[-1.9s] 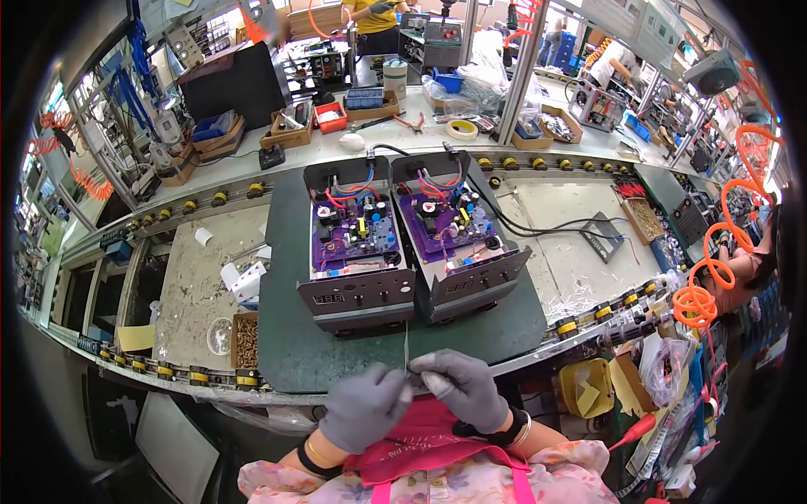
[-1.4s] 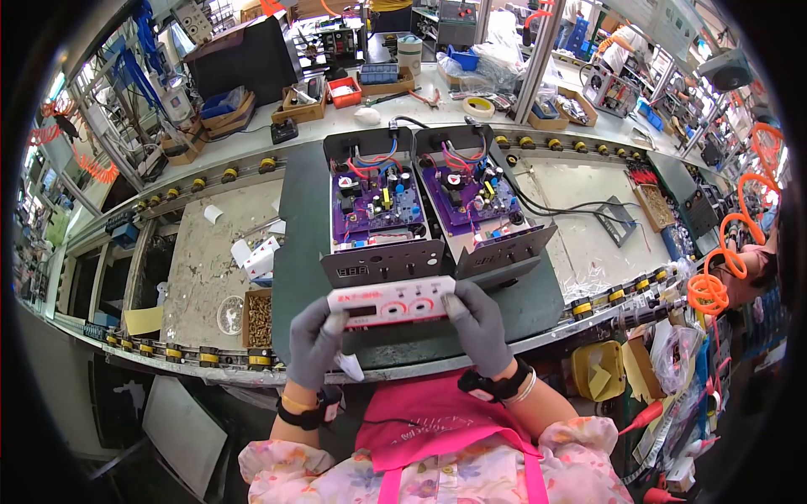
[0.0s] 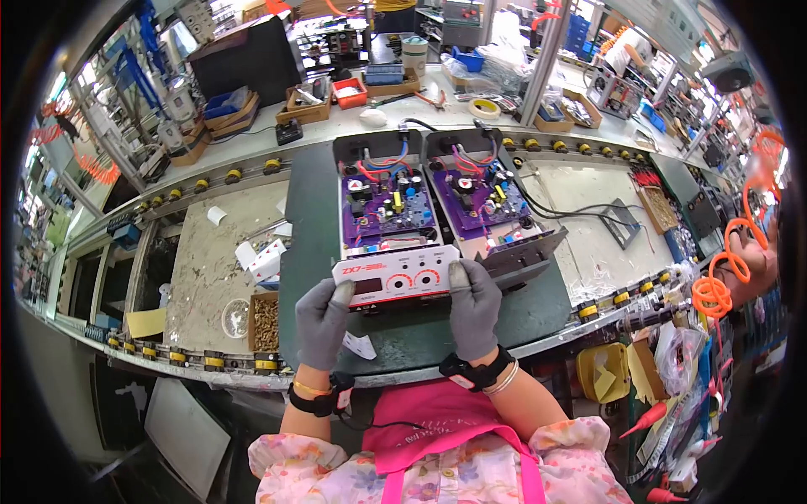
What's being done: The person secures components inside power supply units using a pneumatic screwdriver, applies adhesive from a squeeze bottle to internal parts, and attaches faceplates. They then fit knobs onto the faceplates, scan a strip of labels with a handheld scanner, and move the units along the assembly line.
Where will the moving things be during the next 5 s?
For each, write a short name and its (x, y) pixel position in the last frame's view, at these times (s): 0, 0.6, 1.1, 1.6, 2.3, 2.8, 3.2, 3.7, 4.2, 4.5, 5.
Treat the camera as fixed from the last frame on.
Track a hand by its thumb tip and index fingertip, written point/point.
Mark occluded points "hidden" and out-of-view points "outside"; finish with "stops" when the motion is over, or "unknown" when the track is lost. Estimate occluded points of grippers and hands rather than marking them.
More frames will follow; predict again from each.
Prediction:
white and red faceplate label: hidden hidden hidden hidden hidden hidden hidden (673, 326) (677, 330) (687, 347) (497, 336)
white label backing paper: (359, 344) (357, 345) (343, 333) (351, 328) (350, 328) (354, 329) (356, 333) (356, 333) (353, 334) (352, 342) (471, 418)
left hand: (347, 285)/(352, 294) (348, 281)/(347, 289) (365, 271)/(334, 266) (376, 278)/(342, 264) (372, 285)/(339, 260) (370, 284)/(342, 263) (373, 285)/(345, 262) (373, 287)/(345, 266) (370, 287)/(343, 268) (370, 289)/(342, 270) (499, 345)/(504, 360)
right hand: (454, 268)/(451, 262) (449, 269)/(448, 263) (444, 267)/(456, 274) (441, 271)/(465, 280) (471, 288)/(490, 306) (655, 339)/(666, 332) (658, 335)/(670, 329) (661, 330)/(664, 328) (685, 334)/(686, 335) (705, 368)/(702, 363) (506, 356)/(516, 341)

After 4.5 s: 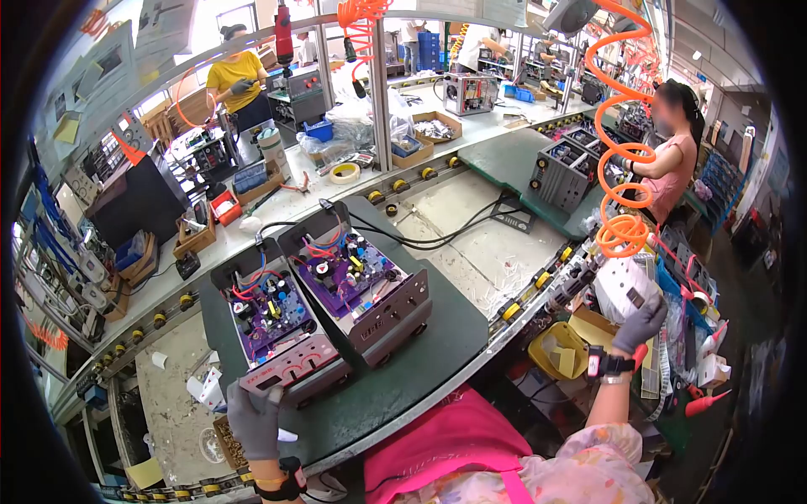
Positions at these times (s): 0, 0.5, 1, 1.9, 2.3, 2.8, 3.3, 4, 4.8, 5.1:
white and red faceplate label: (627, 290) (389, 392) (397, 374) (388, 384) (384, 385) (382, 385) (361, 387) (382, 383) (402, 330) (394, 315)
white label backing paper: (286, 436) (401, 467) (407, 454) (414, 454) (413, 455) (410, 456) (408, 444) hidden hidden hidden
left hand: (280, 390)/(253, 382) (389, 401)/(411, 408) (383, 392)/(398, 397) (376, 395)/(397, 395) (375, 399)/(396, 394) (380, 403)/(393, 398) (374, 414)/(382, 413) (434, 407)/(404, 399) (375, 368)/(377, 356) (370, 348)/(369, 342)
right hand: (657, 296)/(653, 293) (407, 405)/(408, 390) (402, 410)/(394, 383) (405, 414)/(390, 384) (404, 416)/(388, 387) (407, 414)/(388, 387) (424, 373)/(415, 371) (432, 374)/(422, 366) (443, 309)/(438, 309) (433, 291)/(429, 292)

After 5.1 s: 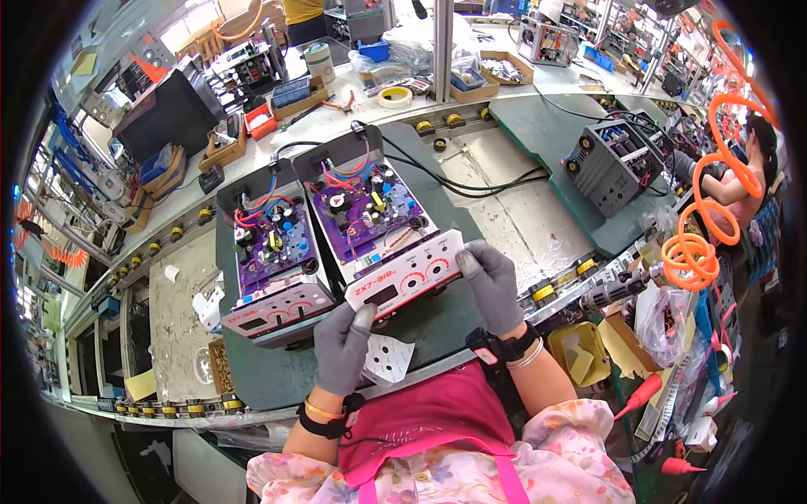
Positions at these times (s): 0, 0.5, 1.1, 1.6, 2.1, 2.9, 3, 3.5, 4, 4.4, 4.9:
white label backing paper: (387, 359) (388, 357) (388, 355) (386, 355) (383, 354) (367, 357) (365, 357) (371, 379) (374, 402) stops
left hand: (368, 309)/(371, 299) (368, 306)/(371, 300) (368, 306)/(371, 301) (370, 306)/(370, 300) (370, 303)/(372, 309) (365, 300)/(344, 316) (363, 301)/(343, 302) (352, 330)/(335, 296) (362, 354)/(363, 337) (371, 357)/(372, 339) (363, 359)/(362, 341)
right hand: (460, 257)/(455, 256) (460, 254)/(456, 259) (459, 254)/(455, 259) (458, 251)/(454, 256) (458, 248)/(453, 255) (446, 252)/(465, 253) (441, 253)/(469, 254) (541, 323)/(543, 319) (664, 315)/(662, 307) (663, 318)/(660, 307) (657, 319)/(662, 307)

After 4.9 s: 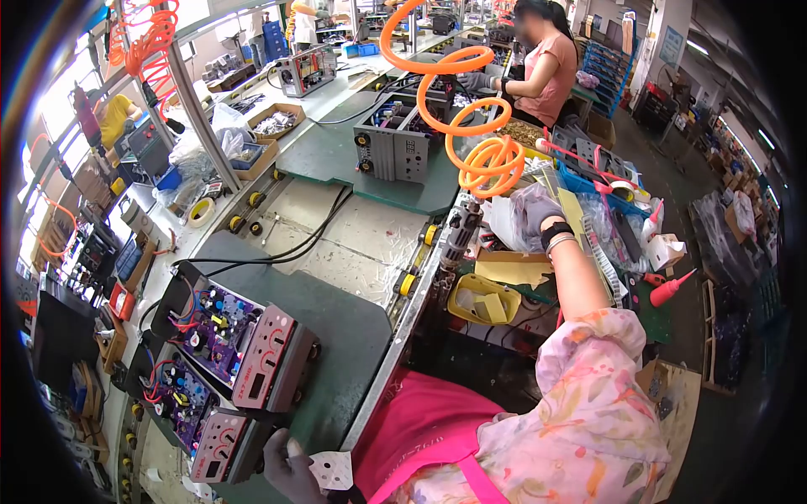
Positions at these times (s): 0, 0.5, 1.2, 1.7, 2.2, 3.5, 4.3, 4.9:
white label backing paper: (332, 470) (321, 502) outside outside stops
orange and black knob: hidden hidden hidden hidden (338, 437) hidden (318, 393) (293, 330)
orange and black knob: hidden hidden hidden hidden hidden hidden (317, 466) (298, 431)
left hand: (292, 442)/(283, 429) (276, 486)/(266, 476) outside outside outside (315, 453)/(324, 440) (300, 446)/(310, 436) (304, 421)/(273, 407)
right hand: (527, 220)/(526, 208) (533, 212)/(532, 206) (532, 188)/(523, 179) (514, 195)/(512, 172) (330, 470)/(308, 461) (314, 445)/(307, 444) (307, 408)/(286, 403) (288, 347)/(270, 338)

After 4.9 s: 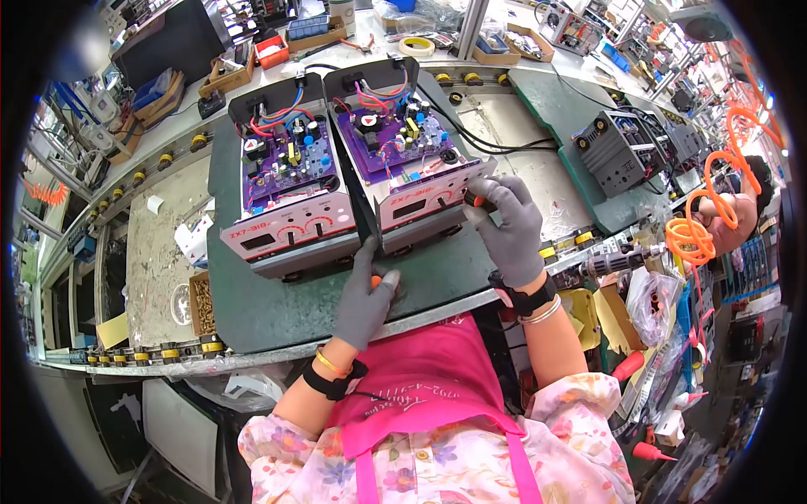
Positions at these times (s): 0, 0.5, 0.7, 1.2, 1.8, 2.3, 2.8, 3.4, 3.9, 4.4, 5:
orange and black knob: (376, 281) (383, 272) (383, 272) (381, 286) (400, 308) (459, 215) (446, 212) (443, 214) (443, 220) (446, 210) (446, 210)
orange and black knob: hidden hidden hidden hidden hidden (375, 298) (376, 288) (384, 269) (379, 288) (364, 315) (321, 239)
left hand: (394, 278)/(372, 240) (398, 269)/(373, 233) (397, 268)/(372, 231) (395, 281)/(371, 251) (361, 272)/(397, 271) (390, 289)/(392, 272) (400, 287)/(370, 247) (407, 267)/(370, 229) (401, 281)/(373, 247) (324, 276)/(369, 273) (278, 289)/(253, 277)
right hand: (472, 208)/(474, 185) (464, 207)/(468, 189) (462, 207)/(466, 192) (461, 212)/(474, 197) (407, 317)/(390, 298) (450, 223)/(455, 200) (440, 220)/(444, 194) (438, 218)/(437, 201) (437, 224)/(440, 202) (373, 323)/(349, 302) (320, 247)/(311, 226)

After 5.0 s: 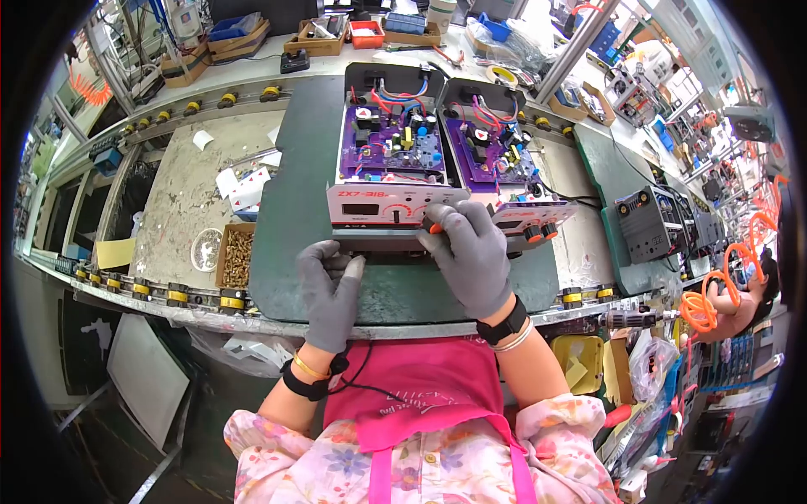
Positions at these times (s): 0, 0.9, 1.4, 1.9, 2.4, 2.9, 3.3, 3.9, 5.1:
orange and black knob: hidden hidden hidden hidden hidden hidden hidden (619, 324) (389, 233)
left hand: (357, 263)/(333, 244) (362, 246)/(334, 215) (359, 246)/(329, 216) (350, 238)/(316, 211) (379, 245)/(338, 212) (363, 244)/(329, 214) (367, 245)/(336, 213) (359, 241)/(328, 211) (364, 245)/(340, 219)
right hand: (428, 234)/(434, 212) (417, 231)/(423, 217) (461, 277)/(470, 246) (665, 366)/(665, 362) (654, 349)/(654, 352) (651, 349)/(652, 350) (652, 350)/(652, 351) (614, 327)/(629, 315) (393, 227)/(392, 222)

